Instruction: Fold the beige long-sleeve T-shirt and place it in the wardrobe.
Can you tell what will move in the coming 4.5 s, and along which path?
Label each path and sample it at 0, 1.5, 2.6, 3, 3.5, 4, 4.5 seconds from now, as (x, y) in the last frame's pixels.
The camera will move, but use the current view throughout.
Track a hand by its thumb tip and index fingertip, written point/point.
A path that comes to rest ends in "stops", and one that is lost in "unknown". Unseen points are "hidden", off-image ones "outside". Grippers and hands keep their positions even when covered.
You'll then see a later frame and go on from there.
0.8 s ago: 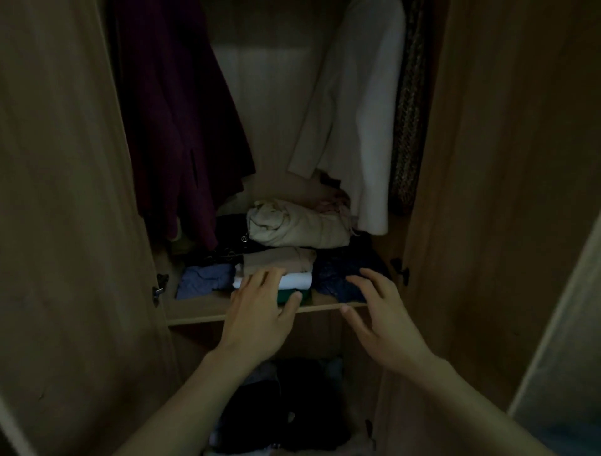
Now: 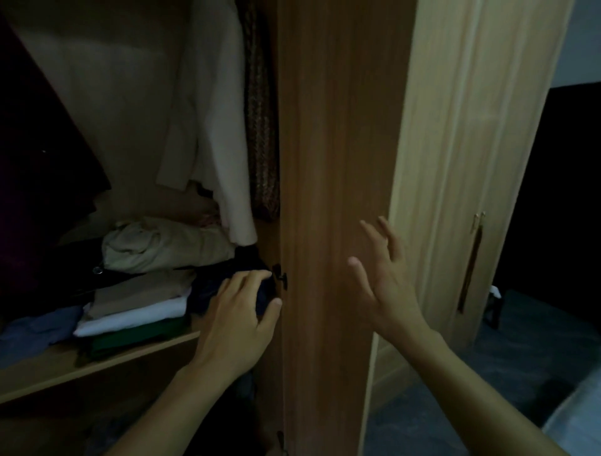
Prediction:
light wood wardrobe door with metal handle: (338, 226) (237, 200) (201, 182) stops
left hand: (277, 295)/(270, 270) (200, 282)/(199, 249) (142, 269)/(130, 235) (141, 267)/(133, 232) (131, 276)/(116, 244) (95, 304)/(75, 265) outside
right hand: (352, 255)/(364, 222) (213, 251)/(211, 209) (157, 253)/(161, 212) (161, 243)/(159, 206) (153, 261)/(158, 225) (142, 279)/(149, 237) outside

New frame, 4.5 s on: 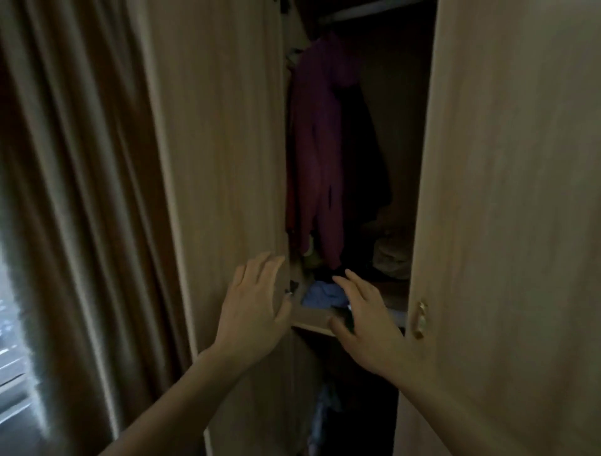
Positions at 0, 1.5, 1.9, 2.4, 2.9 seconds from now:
light wood wardrobe door with metal handle: (231, 221) (308, 197) (334, 178) stops
left hand: (285, 297)/(277, 259) (302, 248)/(317, 209) (368, 245)/(386, 207) (395, 260)/(399, 208) (398, 261)/(406, 205)
right hand: (327, 316)/(337, 274) (320, 283)/(326, 238) (375, 257)/(388, 224) (396, 249)/(425, 208) (406, 244)/(448, 199)

